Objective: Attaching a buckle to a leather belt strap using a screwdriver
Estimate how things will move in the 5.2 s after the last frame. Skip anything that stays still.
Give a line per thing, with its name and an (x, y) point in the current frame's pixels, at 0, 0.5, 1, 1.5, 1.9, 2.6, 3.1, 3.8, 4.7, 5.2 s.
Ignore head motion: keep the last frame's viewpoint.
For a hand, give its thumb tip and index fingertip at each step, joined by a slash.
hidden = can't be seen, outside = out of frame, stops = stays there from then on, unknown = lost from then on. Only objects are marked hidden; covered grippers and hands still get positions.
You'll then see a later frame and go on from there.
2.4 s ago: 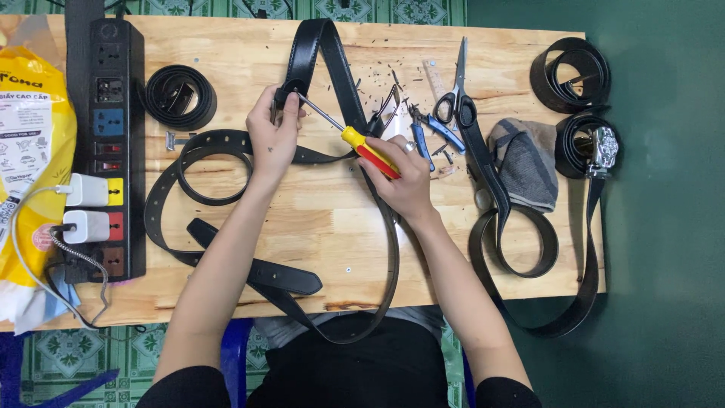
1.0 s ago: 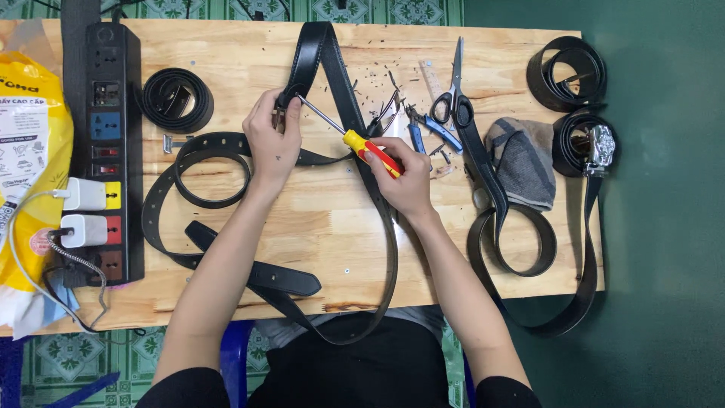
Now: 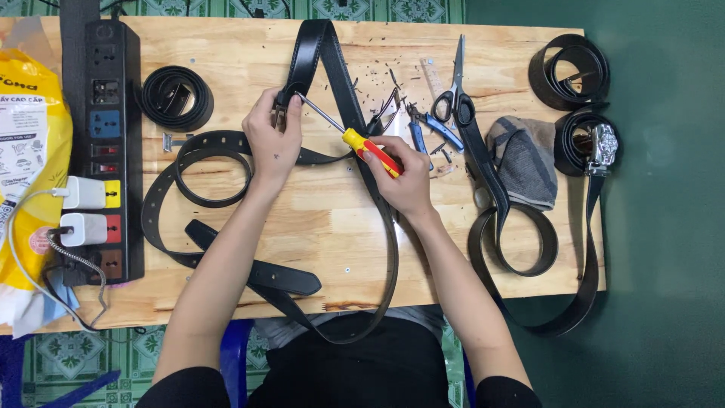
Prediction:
left hand: (294, 98)/(294, 99) (293, 97)/(293, 97) (291, 94)/(290, 93) (290, 94)/(287, 96) (287, 95)/(285, 93) (289, 93)/(292, 91) (290, 93)/(290, 94) (293, 94)/(296, 91) (288, 93)/(292, 94) (276, 91)/(285, 92)

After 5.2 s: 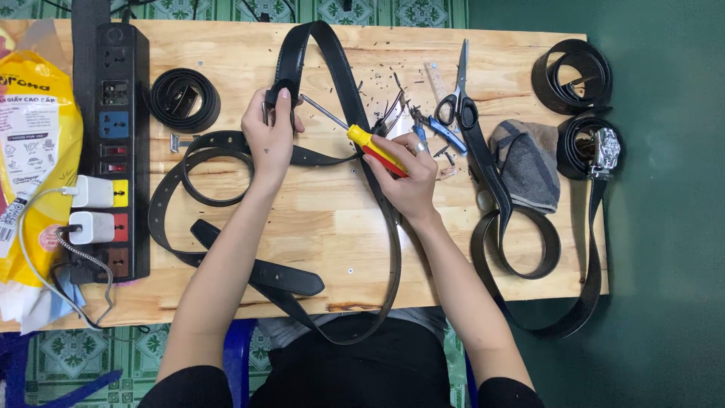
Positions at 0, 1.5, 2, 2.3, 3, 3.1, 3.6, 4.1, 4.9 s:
left hand: (282, 92)/(291, 94) (292, 96)/(298, 92) (293, 95)/(301, 91) (294, 95)/(302, 92) (301, 98)/(304, 88) stops

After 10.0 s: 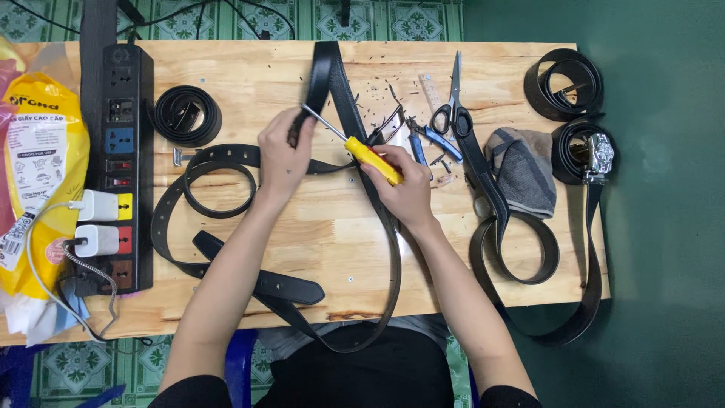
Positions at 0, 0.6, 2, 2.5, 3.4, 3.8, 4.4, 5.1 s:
left hand: (311, 119)/(311, 111) (292, 113)/(294, 107) (297, 109)/(300, 104) (299, 110)/(302, 107) (301, 112)/(305, 112) (298, 112)/(302, 109) stops

